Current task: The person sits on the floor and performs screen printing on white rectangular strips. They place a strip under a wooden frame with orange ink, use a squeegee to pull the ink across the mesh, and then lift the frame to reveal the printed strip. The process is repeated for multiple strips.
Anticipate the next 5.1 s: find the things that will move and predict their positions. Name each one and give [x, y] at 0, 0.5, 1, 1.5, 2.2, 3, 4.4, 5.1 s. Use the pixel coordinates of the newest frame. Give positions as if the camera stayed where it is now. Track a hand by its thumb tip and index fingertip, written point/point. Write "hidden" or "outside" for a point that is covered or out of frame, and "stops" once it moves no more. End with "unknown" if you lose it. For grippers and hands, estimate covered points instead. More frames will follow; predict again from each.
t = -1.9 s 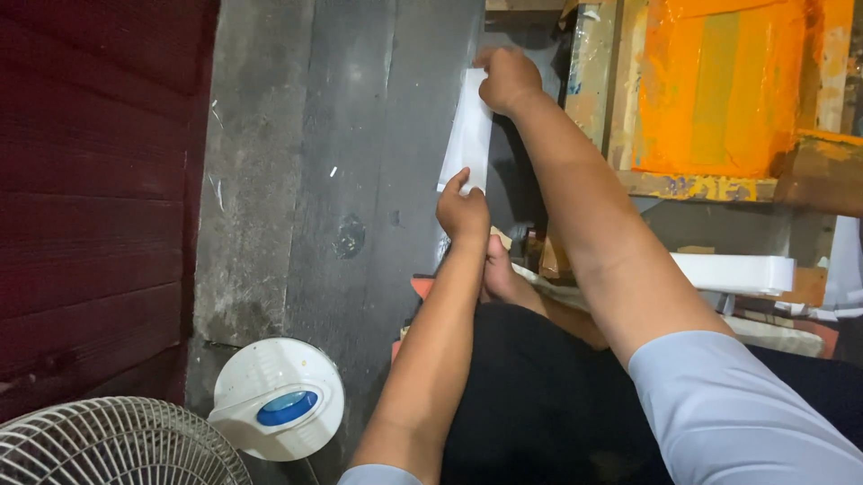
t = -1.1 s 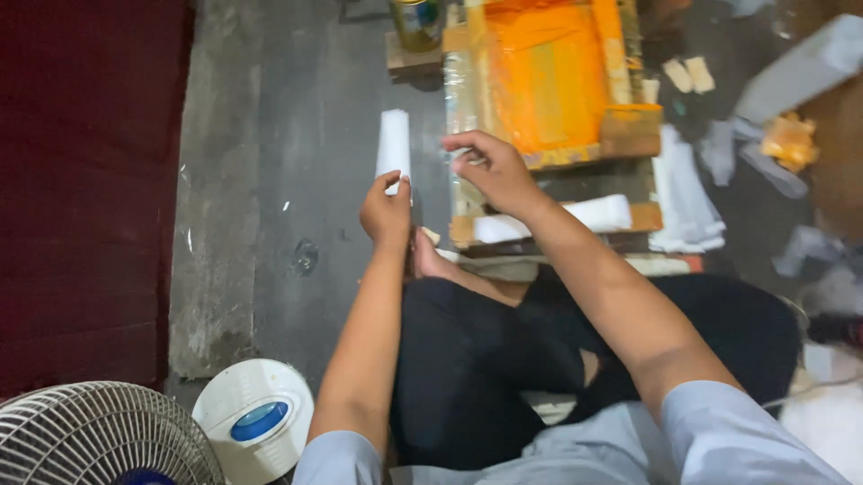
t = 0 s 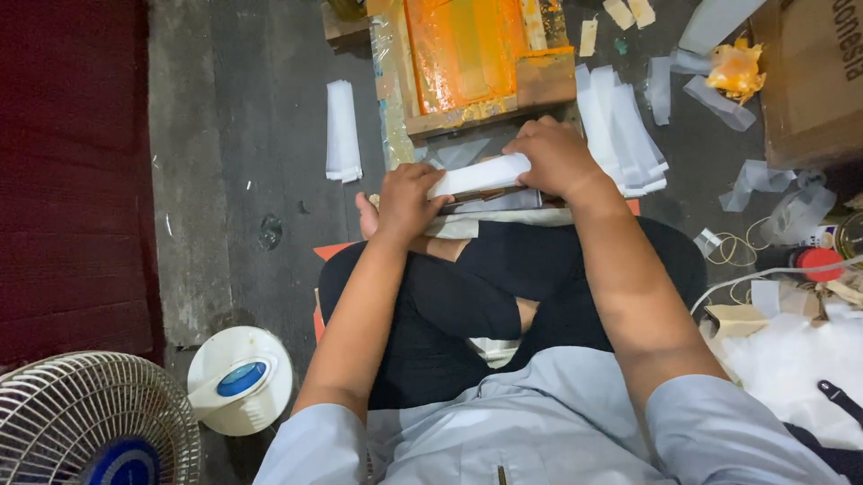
translucent white strip: hidden hidden [479, 172] [479, 158] [475, 87] [506, 136] [495, 143] [481, 136]
left hand: [448, 197]/[444, 173] [443, 198]/[443, 171] [447, 198]/[444, 169] [443, 177]/[440, 151] [451, 178]/[438, 139] [471, 201]/[471, 171] [463, 195]/[465, 170] [457, 194]/[457, 165]
right hand: [520, 181]/[511, 155] [521, 179]/[509, 155] [521, 177]/[513, 151] [518, 164]/[511, 130] [473, 152]/[478, 140] [530, 99]/[533, 97] [508, 118]/[509, 101] [490, 136]/[492, 106]

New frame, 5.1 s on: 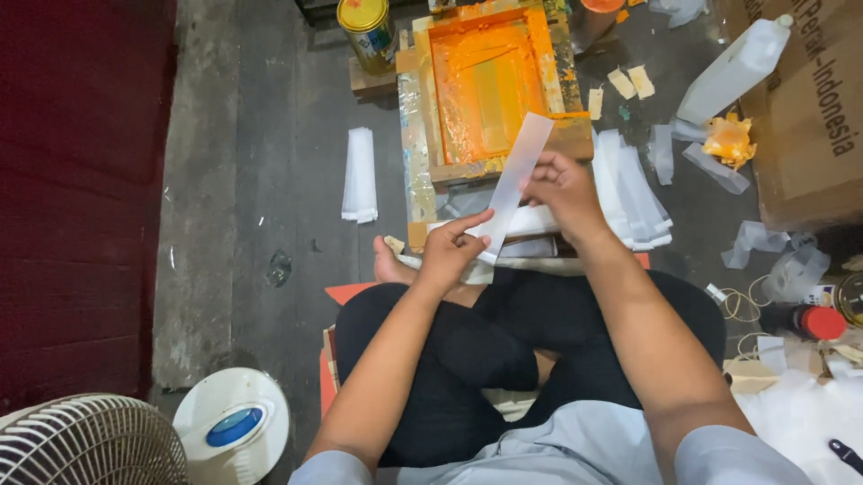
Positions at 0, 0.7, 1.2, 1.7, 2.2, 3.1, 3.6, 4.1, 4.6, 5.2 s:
wooden screen frame with orange ink: [488, 89] [488, 89] [488, 89] [486, 92] [486, 73] [481, 28] [484, 27] [484, 29] [485, 30] [487, 59]
wooden squeegee: [569, 136] [569, 136] [569, 136] [549, 147] [563, 101] [575, 18] [577, 22] [577, 23] [578, 25] [563, 89]
translucent white strip: [514, 187] [492, 184] [490, 196] [490, 199] [490, 209] [517, 127] [520, 125] [491, 124] [489, 124] [491, 153]
left hand: [487, 240]/[488, 213] [471, 238]/[471, 208] [472, 240]/[471, 209] [470, 236]/[468, 206] [469, 240]/[475, 218] [489, 178]/[477, 163] [541, 175]/[523, 156] [517, 191]/[497, 158] [511, 188]/[495, 155] [423, 150]/[409, 143]
right hand: [523, 188]/[525, 160] [523, 121]/[519, 120] [530, 168]/[528, 127] [540, 172]/[532, 124] [544, 133]/[547, 105] [553, 47]/[558, 16] [555, 50]/[559, 20] [558, 51]/[561, 23] [559, 56]/[560, 25] [548, 122]/[556, 69]

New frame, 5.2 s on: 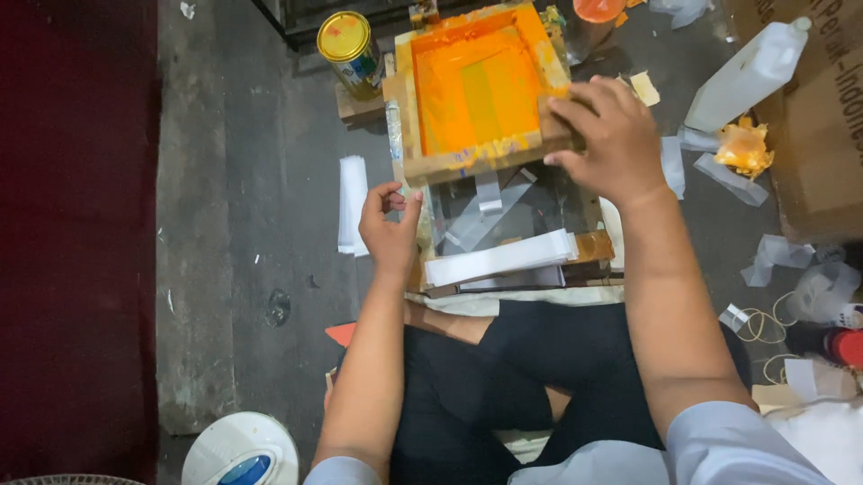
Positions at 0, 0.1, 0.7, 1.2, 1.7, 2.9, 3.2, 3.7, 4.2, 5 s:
wooden screen frame with orange ink: [479, 89] [478, 96] [480, 113] stops
wooden squeegee: [564, 119] [562, 135] [559, 165] [477, 95] [488, 158] [483, 153] [483, 167] [475, 104] [489, 179] [480, 119]
left hand: [415, 195]/[399, 188] [416, 191]/[399, 187] [413, 184]/[400, 180] [397, 172]/[394, 170] [394, 175]/[386, 174] [384, 177]/[377, 172] [380, 175]/[375, 170] stops
right hand: [549, 158]/[554, 103] [548, 177]/[544, 116] [544, 200]/[539, 154] [495, 107]/[471, 107] [493, 174]/[482, 166] [492, 173]/[473, 149] [489, 165]/[472, 172] [469, 108]/[464, 104] [491, 191]/[481, 188] [487, 128]/[472, 120]

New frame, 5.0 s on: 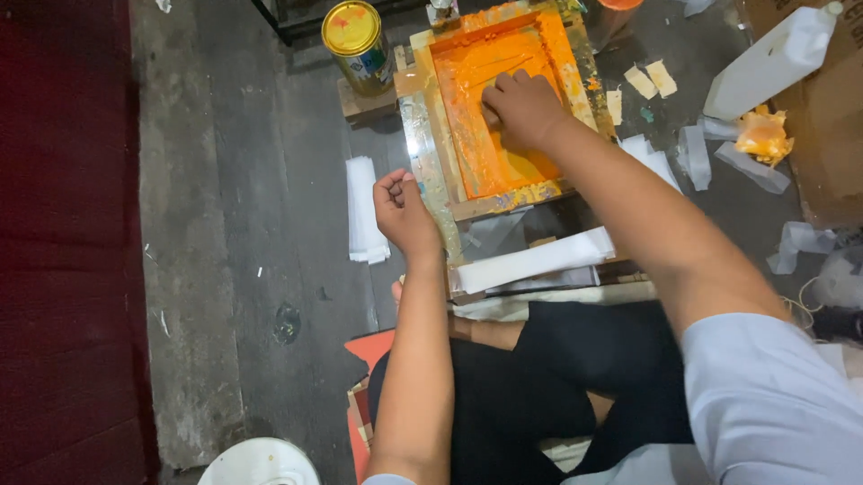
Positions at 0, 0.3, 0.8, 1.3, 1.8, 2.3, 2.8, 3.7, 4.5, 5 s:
wooden screen frame with orange ink: [502, 108] [502, 108] [502, 108] [502, 108] [502, 108] [502, 108] [502, 108] [502, 108] [508, 105] [513, 71]
wooden squeegee: [504, 116] [523, 179] [491, 91] [517, 174] [496, 93] [524, 183] [493, 99] [600, 147] [605, 148] [633, 78]
left hand: [405, 180]/[406, 175] [402, 180]/[403, 174] [406, 181]/[406, 176] [407, 182]/[402, 178] [406, 183]/[407, 178] [407, 185]/[407, 178] [405, 183]/[406, 178] [430, 201]/[431, 198] [529, 245]/[518, 253] [537, 198]/[502, 194]
right hand: [512, 126]/[496, 117] [531, 188]/[517, 191] [495, 102]/[484, 100] [522, 190]/[511, 183] [498, 107]/[486, 99] [533, 191]/[511, 195] [497, 112]/[487, 113] [608, 166]/[590, 139] [586, 188]/[588, 149] [604, 125]/[626, 91]

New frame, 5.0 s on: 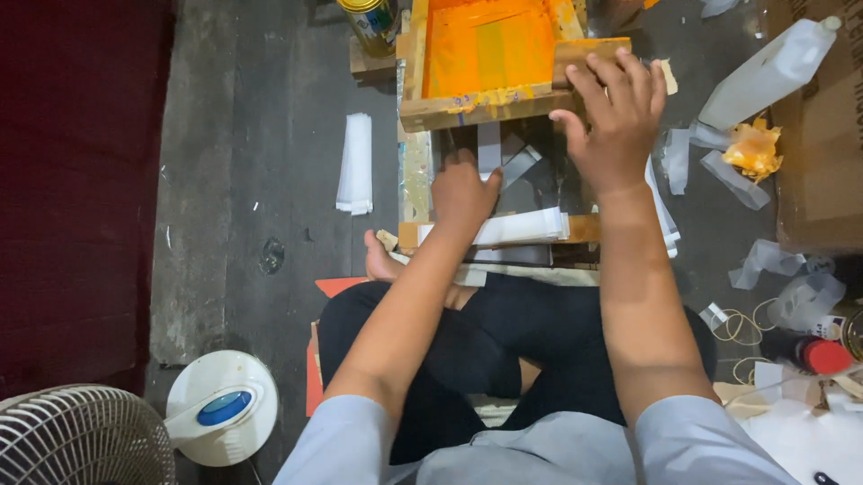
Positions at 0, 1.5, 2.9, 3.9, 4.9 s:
wooden screen frame with orange ink: [488, 43] [491, 40] [488, 87] stops
wooden squeegee: [588, 62] [588, 62] [573, 140] stops
translucent white strip: [489, 145] [477, 161] [493, 161] [513, 197] [507, 201]
left hand: [499, 169]/[471, 162] [488, 207]/[487, 198] [478, 236]/[478, 213] [475, 247]/[488, 234] [473, 257]/[466, 236]
right hand: [558, 104]/[572, 72] [559, 104]/[570, 75] [484, 166]/[479, 170] [533, 134]/[521, 136] [517, 187]/[517, 179]

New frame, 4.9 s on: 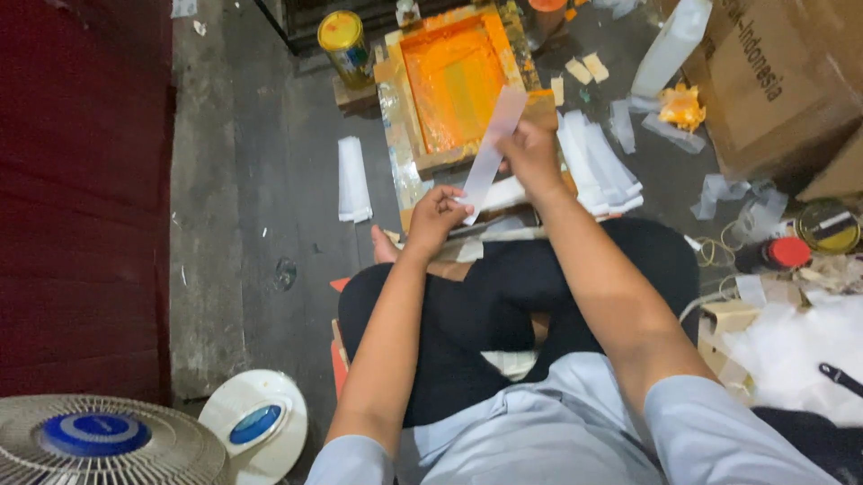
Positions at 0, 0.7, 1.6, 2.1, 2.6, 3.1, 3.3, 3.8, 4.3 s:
translucent white strip: [491, 155] [351, 151] [344, 170] hidden hidden hidden hidden hidden hidden
left hand: [472, 209]/[463, 194] [348, 199]/[345, 197] [348, 204]/[349, 199] [368, 192]/[334, 193] [362, 201]/[343, 187] [366, 191]/[338, 181] [367, 186]/[345, 176] [439, 208]/[431, 191] [448, 218]/[438, 194]
right hand: [497, 140]/[495, 135] [361, 108]/[359, 110] [348, 128]/[340, 133] [324, 146]/[342, 122] [334, 152]/[342, 130] [326, 142]/[330, 118] [337, 148]/[333, 124] [484, 156]/[476, 135] [522, 185]/[512, 166]

